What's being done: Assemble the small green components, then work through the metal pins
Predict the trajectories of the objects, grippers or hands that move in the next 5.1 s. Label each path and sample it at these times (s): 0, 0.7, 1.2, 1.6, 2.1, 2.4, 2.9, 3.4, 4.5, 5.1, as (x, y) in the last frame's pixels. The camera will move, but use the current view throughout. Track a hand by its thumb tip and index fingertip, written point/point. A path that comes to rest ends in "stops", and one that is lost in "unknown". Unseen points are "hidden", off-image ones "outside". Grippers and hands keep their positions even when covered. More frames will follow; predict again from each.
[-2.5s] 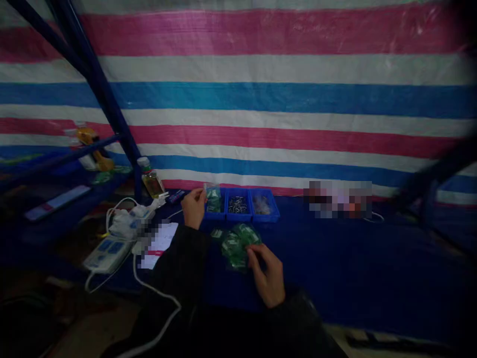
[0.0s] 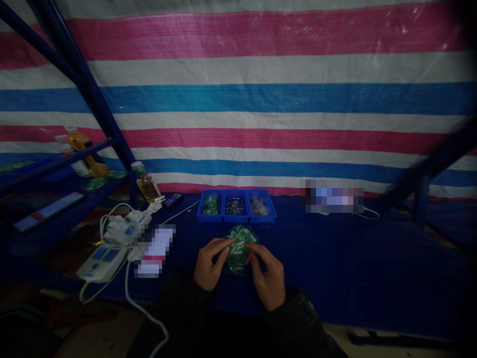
small green component packet: (238, 246) (238, 251) (237, 253) (237, 252) (238, 253) (238, 255) (237, 257) (238, 252) stops
left hand: (228, 249)/(237, 241) (230, 252)/(235, 251) (226, 249)/(234, 247) (230, 251)/(232, 251) (226, 249)/(234, 248) (229, 251)/(234, 248) (229, 251)/(229, 251) (228, 249)/(233, 248) (227, 249)/(229, 250) (225, 248)/(232, 247)

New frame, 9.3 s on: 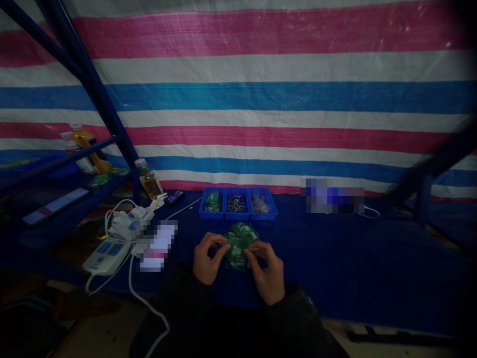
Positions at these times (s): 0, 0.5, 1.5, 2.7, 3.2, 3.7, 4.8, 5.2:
small green component packet: hidden hidden hidden (238, 240) (238, 249) (236, 251) stops
left hand: (227, 245)/(226, 244) (225, 242)/(226, 243) (241, 229)/(241, 224) (232, 241)/(226, 243) (234, 250)/(228, 246) (227, 247)/(229, 248) (227, 247)/(228, 242) (223, 245)/(225, 244)
right hand: (247, 252)/(250, 250) (249, 251)/(248, 247) (251, 250)/(248, 247) (251, 250)/(247, 241) (250, 251)/(245, 252) (247, 252)/(248, 247) (248, 250)/(243, 251) (247, 250)/(249, 249)

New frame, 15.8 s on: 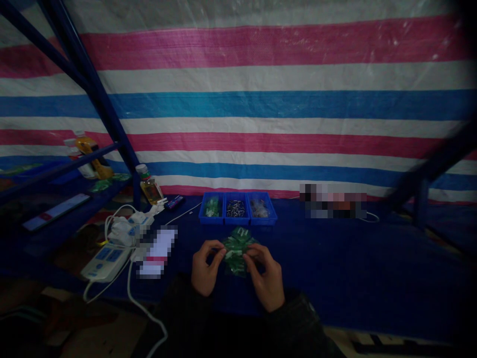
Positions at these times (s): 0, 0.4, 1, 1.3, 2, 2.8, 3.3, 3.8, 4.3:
small green component packet: (234, 257) (235, 252) (233, 253) (236, 255) (238, 255) (235, 258) (233, 287) (232, 287) (235, 296)
right hand: (247, 257)/(248, 250) (251, 256)/(242, 251) (249, 258)/(241, 254) (249, 257)/(242, 256) (251, 256)/(245, 253) (247, 257)/(247, 255) (248, 258)/(240, 258) (221, 303)/(223, 274) (228, 287)/(225, 268)

